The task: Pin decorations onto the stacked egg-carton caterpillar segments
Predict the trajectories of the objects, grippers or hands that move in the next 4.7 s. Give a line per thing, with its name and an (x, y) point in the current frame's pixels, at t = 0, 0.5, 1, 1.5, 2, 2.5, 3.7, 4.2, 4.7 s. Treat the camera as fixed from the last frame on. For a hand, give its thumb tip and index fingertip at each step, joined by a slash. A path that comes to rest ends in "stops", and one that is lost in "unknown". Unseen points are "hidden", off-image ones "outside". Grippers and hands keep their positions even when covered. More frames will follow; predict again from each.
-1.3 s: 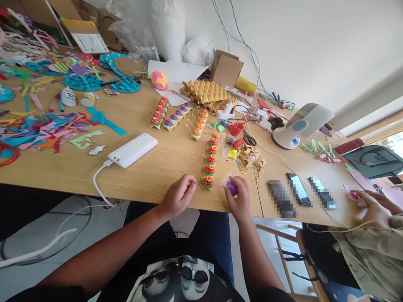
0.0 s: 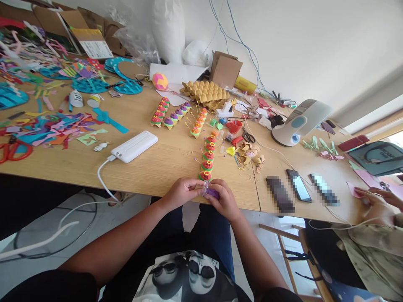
right hand: (206, 196)/(207, 187) (210, 194)/(210, 187) (206, 194)/(206, 188) (206, 194)/(206, 186) (205, 195)/(208, 186) (204, 197)/(207, 191) (206, 196)/(206, 193) (211, 192)/(213, 201) (209, 192)/(207, 196)

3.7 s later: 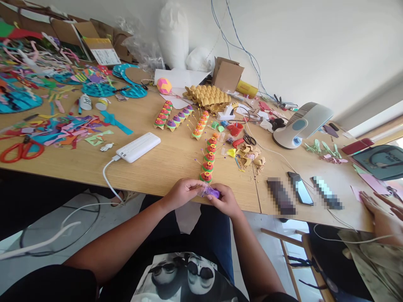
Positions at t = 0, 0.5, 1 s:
right hand: (206, 196)/(206, 194) (211, 193)/(213, 201) (209, 192)/(207, 197)

